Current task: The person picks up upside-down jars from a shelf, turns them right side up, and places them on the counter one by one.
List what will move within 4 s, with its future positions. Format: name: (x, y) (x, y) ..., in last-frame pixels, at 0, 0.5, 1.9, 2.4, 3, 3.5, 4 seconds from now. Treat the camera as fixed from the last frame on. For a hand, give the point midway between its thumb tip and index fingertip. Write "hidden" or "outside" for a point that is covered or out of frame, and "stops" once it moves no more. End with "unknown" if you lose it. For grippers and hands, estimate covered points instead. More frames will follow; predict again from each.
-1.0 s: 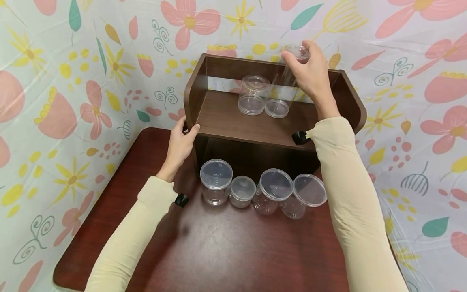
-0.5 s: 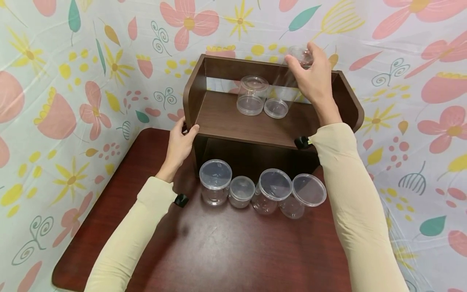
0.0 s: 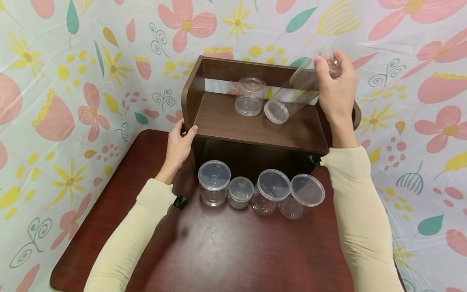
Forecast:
tall slim clear plastic jar: (301, 88) (308, 106) (316, 157) (296, 162) (282, 166) (270, 169) (265, 172)
left hand: (202, 122) (202, 122) (194, 124) (196, 141) (230, 162) (241, 171) (245, 176)
right hand: (330, 55) (360, 75) (367, 144) (345, 151) (329, 155) (317, 158) (311, 160)

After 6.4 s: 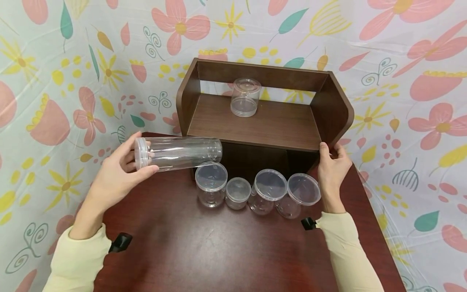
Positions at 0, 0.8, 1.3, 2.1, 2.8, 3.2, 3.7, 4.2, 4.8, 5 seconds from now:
tall slim clear plastic jar: (180, 153) (154, 150) (164, 165) (181, 175) (188, 180) (190, 180) (191, 180) (198, 185) stops
left hand: (156, 148) (136, 142) (153, 155) (179, 165) (190, 170) (192, 170) (194, 169) (193, 159) (209, 128) (219, 114)

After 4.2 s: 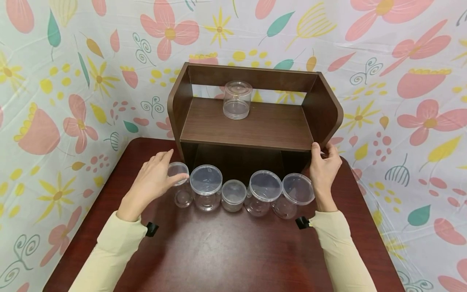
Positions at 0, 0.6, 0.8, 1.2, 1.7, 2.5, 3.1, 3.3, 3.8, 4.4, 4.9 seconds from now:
short clear plastic jar: (237, 100) (237, 100) (237, 100) (237, 100) (237, 100) (238, 100) (241, 101) (241, 101) (240, 103) (235, 108) (231, 115)
left hand: (187, 163) (201, 132) (211, 117) (228, 97) (238, 83) (245, 84) (250, 86) (250, 86) (249, 87) (241, 91) (233, 98)

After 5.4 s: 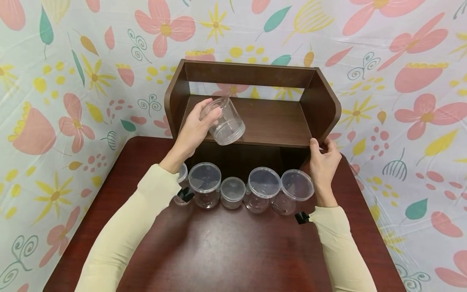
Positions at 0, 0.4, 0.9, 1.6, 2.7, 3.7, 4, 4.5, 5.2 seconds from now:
short clear plastic jar: (224, 121) (221, 130) (219, 138) (223, 152) (235, 164) (249, 175) (252, 176) (256, 177) (268, 173)
left hand: (223, 106) (217, 114) (213, 123) (218, 137) (230, 150) (244, 162) (246, 163) (245, 165) (223, 149)
right hand: (322, 139) (322, 138) (322, 137) (324, 142) (285, 170) (263, 183) (263, 182) (267, 182) (285, 177)

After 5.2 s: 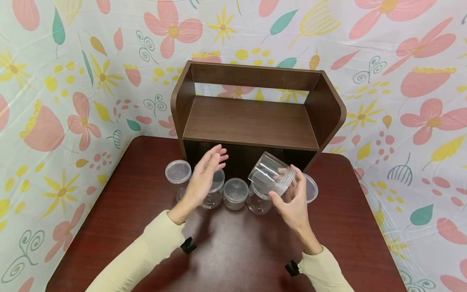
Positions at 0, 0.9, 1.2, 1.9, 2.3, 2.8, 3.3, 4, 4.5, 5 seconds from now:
short clear plastic jar: (271, 175) (308, 169) (322, 169) (351, 166) (359, 166) (357, 167) (351, 173) (342, 184) (333, 193) (326, 199)
left hand: (227, 150) (186, 134) (182, 131) (187, 125) (193, 125) stops
right hand: (288, 179) (328, 171) (342, 169) (373, 164) (378, 163) (373, 164) (365, 170) (355, 181) (346, 190) (337, 195)

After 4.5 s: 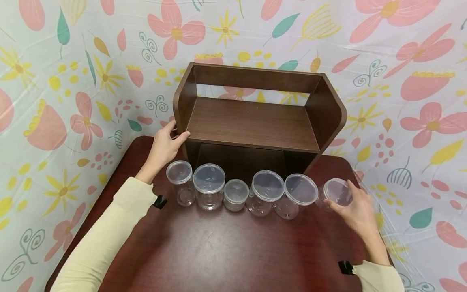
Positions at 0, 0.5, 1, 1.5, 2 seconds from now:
short clear plastic jar: (333, 195) (326, 201) (319, 204) stops
right hand: (346, 192) (337, 198) (330, 201) stops

